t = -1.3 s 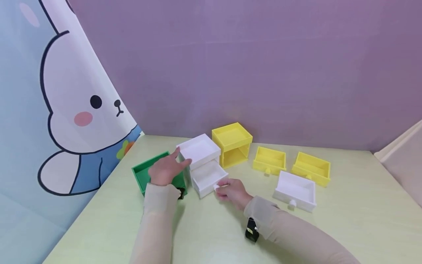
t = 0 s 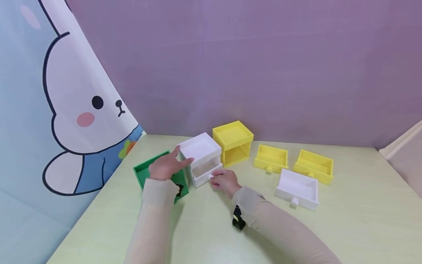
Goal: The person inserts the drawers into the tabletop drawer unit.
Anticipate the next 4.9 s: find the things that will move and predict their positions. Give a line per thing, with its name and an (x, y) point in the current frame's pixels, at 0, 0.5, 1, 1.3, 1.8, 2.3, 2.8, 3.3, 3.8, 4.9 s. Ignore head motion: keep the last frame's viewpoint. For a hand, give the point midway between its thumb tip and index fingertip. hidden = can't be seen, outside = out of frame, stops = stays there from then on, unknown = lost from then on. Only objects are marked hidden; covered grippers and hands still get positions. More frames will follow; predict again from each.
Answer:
white drawer: (298, 189) (298, 189) (298, 189) (298, 189) (298, 189) (298, 189) (299, 188) (291, 189) (268, 184) (226, 180)
right hand: (209, 178) (208, 176) (232, 193) (263, 204) (293, 211) (292, 203) (294, 201) (294, 199) (275, 195) (233, 192)

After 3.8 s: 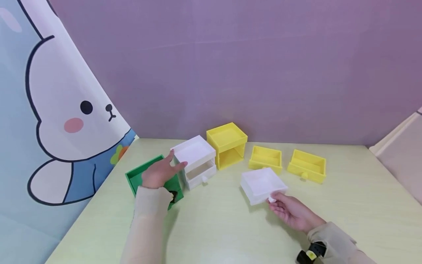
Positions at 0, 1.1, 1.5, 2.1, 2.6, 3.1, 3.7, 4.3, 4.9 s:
white drawer: (263, 186) (221, 183) (212, 181) (210, 178) (209, 179) (209, 179) (208, 177) (207, 175) (206, 174)
right hand: (270, 196) (228, 195) (218, 194) (216, 191) (215, 193) (215, 192) (214, 189) (212, 187) (213, 182)

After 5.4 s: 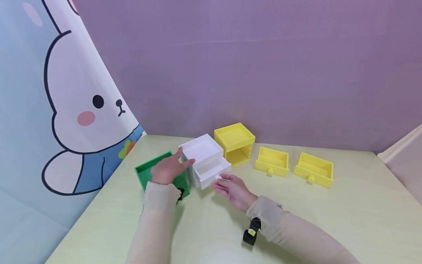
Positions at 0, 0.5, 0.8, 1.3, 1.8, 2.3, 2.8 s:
left hand: (186, 154) (186, 154) (186, 155) (186, 155) (186, 155) (187, 153) (214, 131)
right hand: (217, 179) (214, 176) (213, 175) (210, 170) (209, 169) (242, 164) (272, 173)

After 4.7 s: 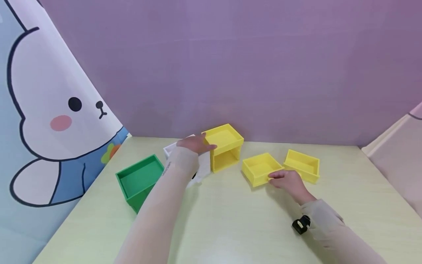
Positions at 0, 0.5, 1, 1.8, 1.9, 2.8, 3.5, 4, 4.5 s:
yellow drawer: (262, 169) (255, 172) (245, 175) (237, 175) (237, 174) (237, 174) (236, 175) (236, 173) (236, 171)
right hand: (267, 180) (263, 185) (254, 185) (241, 185) (241, 185) (243, 187) (243, 188) (239, 188) (241, 185)

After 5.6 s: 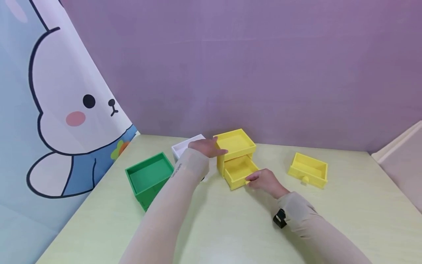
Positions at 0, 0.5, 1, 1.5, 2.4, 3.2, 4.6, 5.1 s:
yellow drawer: (241, 172) (238, 169) (236, 173) (234, 169) (232, 176) stops
yellow drawer: (308, 170) (308, 170) (308, 170) (308, 170) (308, 170) (308, 170) (308, 176) (298, 173)
right hand: (246, 184) (241, 179) (240, 179) (236, 175) (270, 180) (307, 188) (304, 188) (299, 186)

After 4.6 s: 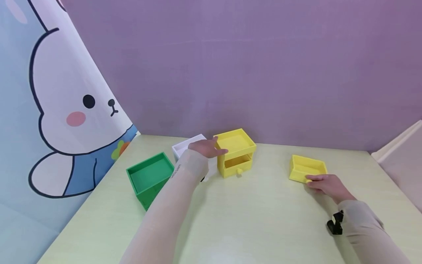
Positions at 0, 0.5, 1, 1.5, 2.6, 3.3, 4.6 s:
yellow drawer: (308, 169) (298, 166) (282, 166) (264, 174) (248, 169) (247, 168) (248, 164)
right hand: (305, 182) (299, 179) (285, 183) (269, 192) (255, 186) (253, 184) (252, 180)

